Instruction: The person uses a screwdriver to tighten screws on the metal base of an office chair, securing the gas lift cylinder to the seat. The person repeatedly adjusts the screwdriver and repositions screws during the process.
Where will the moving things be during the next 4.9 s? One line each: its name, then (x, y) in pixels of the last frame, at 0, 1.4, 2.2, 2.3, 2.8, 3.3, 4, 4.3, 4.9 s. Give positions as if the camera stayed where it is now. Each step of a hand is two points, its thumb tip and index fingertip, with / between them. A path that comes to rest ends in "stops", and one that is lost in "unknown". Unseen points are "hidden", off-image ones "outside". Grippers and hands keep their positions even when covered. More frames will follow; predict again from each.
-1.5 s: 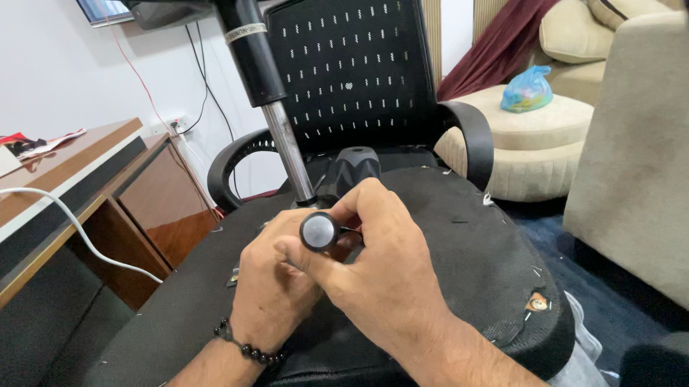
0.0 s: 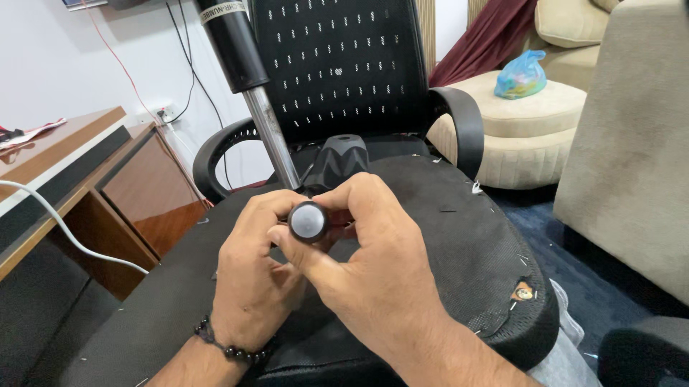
black and red screwdriver with silver cap: (309, 221) (288, 234) (350, 212) (354, 214) (351, 220) (353, 223) (337, 237) (332, 236) (371, 226)
black chair seat with metal base and gas lift: (312, 247) (312, 247) (312, 247) (312, 247) (312, 247) (312, 247) (312, 247) (264, 274) (298, 255)
left hand: (322, 233)/(307, 204) (326, 261)/(312, 222) (340, 232)/(331, 206) (337, 234)/(333, 201) (345, 235)/(327, 207) (338, 239)/(329, 213) (324, 253)/(312, 221) (320, 259)/(295, 229) (353, 243)/(336, 213)
right hand: (281, 235)/(318, 211) (226, 272)/(259, 229) (312, 215)/(330, 194) (320, 218)/(337, 189) (316, 230)/(326, 202) (318, 234)/(327, 216) (295, 248)/(305, 223) (294, 248)/(300, 233) (337, 237)/(324, 225)

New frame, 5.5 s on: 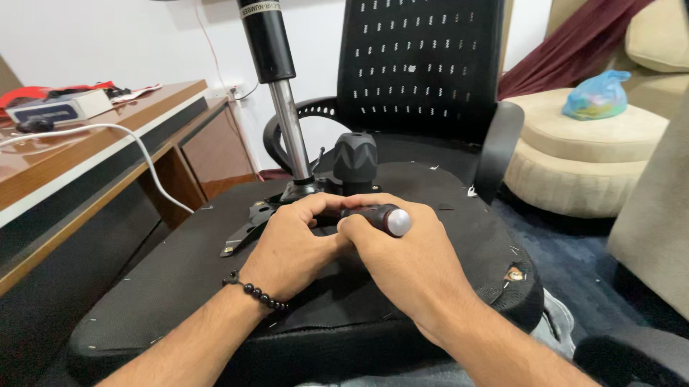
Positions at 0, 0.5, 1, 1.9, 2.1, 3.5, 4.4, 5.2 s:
black and red screwdriver with silver cap: (377, 219) (381, 220) (387, 222) (400, 220) (402, 222) (430, 176) (412, 143) (371, 153)
black chair seat with metal base and gas lift: (312, 239) (327, 232) (323, 229) (301, 230) (305, 235) (330, 232) (328, 228) (298, 238)
black mesh-back office chair: (405, 129) (405, 129) (405, 129) (405, 129) (405, 129) (405, 129) (405, 129) (362, 132)
left hand: (360, 234)/(355, 210) (365, 237)/(354, 209) (370, 240)/(356, 205) (384, 240)/(374, 218) (383, 244)/(372, 223) (334, 154)/(329, 171) (339, 151)/(336, 174) (298, 154)/(299, 183)
right hand: (348, 224)/(340, 216) (355, 223)/(344, 211) (355, 225)/(345, 212) (370, 222)/(364, 220) (369, 226)/(360, 218) (414, 158)/(421, 156) (393, 126)/(389, 136) (339, 137)/(350, 149)

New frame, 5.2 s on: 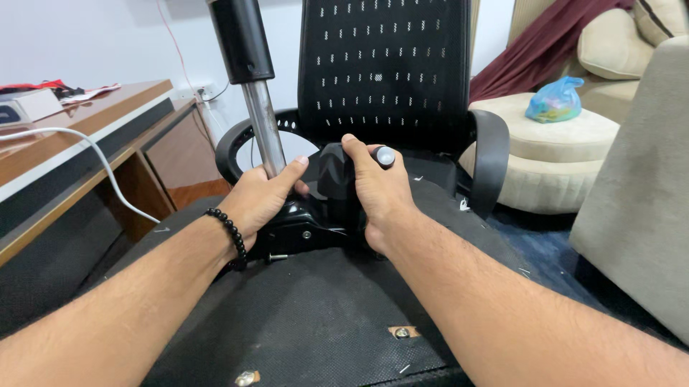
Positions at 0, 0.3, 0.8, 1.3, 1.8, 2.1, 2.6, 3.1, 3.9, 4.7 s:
black and red screwdriver with silver cap: (382, 158) (378, 161) (368, 161) (369, 179) (366, 211) (331, 245) (295, 275) (321, 253) (324, 238) (324, 214)
black chair seat with metal base and gas lift: (301, 256) (301, 261) (303, 274) (295, 271) stops
black mesh-back office chair: (375, 135) (375, 141) (368, 138) (350, 133) stops
left hand: (302, 159)/(303, 191) (298, 164)/(298, 200) (283, 175)/(284, 198) (256, 191)/(211, 178) (261, 212)/(267, 196) (246, 243)/(253, 219) (286, 269)/(280, 261) (304, 264)/(298, 264) (317, 259)/(311, 233) (314, 246)/(294, 222)
right hand: (347, 140)/(358, 153) (343, 144)/(353, 155) (333, 149)/(340, 158) (344, 164)/(351, 174) (329, 198)/(336, 180) (288, 251)/(294, 238) (269, 295)/(267, 244) (258, 266)/(291, 222) (287, 250)/(298, 177) (282, 241)/(313, 202)

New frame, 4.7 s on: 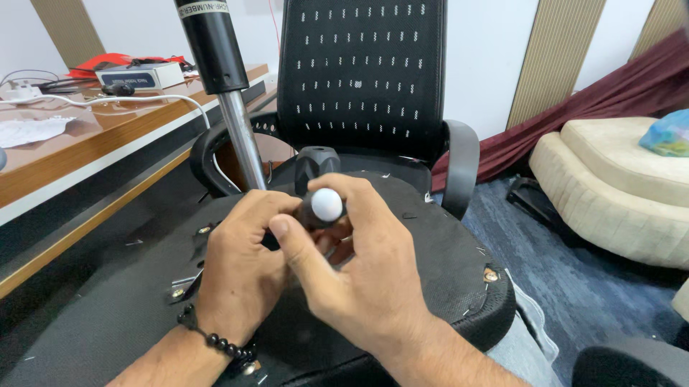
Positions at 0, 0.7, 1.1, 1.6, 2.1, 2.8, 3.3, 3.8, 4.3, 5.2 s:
black and red screwdriver with silver cap: (322, 209) (334, 216) (285, 235) (312, 206) (333, 215) (343, 217) (334, 216) (326, 201) (319, 202) (328, 206)
left hand: (318, 235)/(305, 211) (320, 238)/(303, 212) (308, 237)/(295, 214) (317, 234)/(284, 211) (319, 239)/(303, 215) (321, 242)/(304, 210) (316, 240)/(300, 214) (315, 238)/(299, 201) (314, 238)/(303, 201) (312, 234)/(297, 206)
right hand: (280, 226)/(315, 196) (285, 221)/(328, 223) (266, 271)/(278, 212) (288, 238)/(307, 185) (298, 226)/(311, 194) (301, 219)/(342, 215) (290, 218)/(336, 219) (297, 220)/(322, 195) (282, 224)/(318, 206) (294, 223)/(322, 203)

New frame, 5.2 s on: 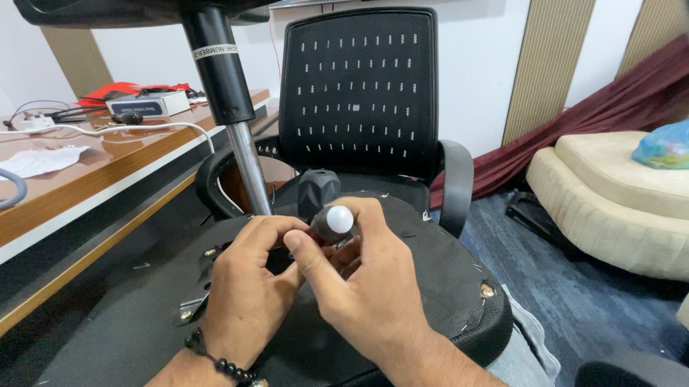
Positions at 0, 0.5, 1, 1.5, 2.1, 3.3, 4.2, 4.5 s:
black and red screwdriver with silver cap: (332, 225) (321, 218) (324, 212) (325, 218) (328, 228) (328, 215) (324, 215) (328, 229)
right hand: (301, 242)/(326, 223) (301, 252)/(324, 213) (302, 247)/(320, 220) (297, 243)/(317, 203) (295, 239)/(327, 229) (308, 238)/(327, 208) (303, 242)/(323, 208) (294, 247)/(327, 215)

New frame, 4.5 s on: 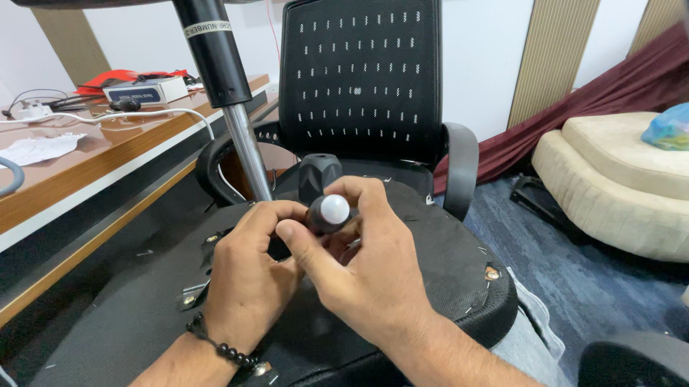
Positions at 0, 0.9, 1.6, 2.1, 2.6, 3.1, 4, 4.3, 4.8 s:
black and red screwdriver with silver cap: (328, 214) (357, 218) (337, 216) (317, 222) (306, 193) (306, 204) (318, 194) (309, 204) (322, 208)
left hand: (325, 241)/(304, 210) (327, 247)/(308, 218) (320, 242)/(310, 211) (310, 229)/(291, 210) (307, 226)/(293, 206) (306, 229)/(290, 209) (311, 237)/(299, 206) (313, 241)/(302, 213) (318, 242)/(312, 212)
right hand: (293, 233)/(327, 200) (308, 206)/(355, 220) (297, 224)/(332, 220) (277, 233)/(319, 225) (268, 210)/(300, 180) (272, 222)/(299, 193) (283, 214)/(315, 183) (278, 220)/(313, 209) (282, 218)/(309, 176)

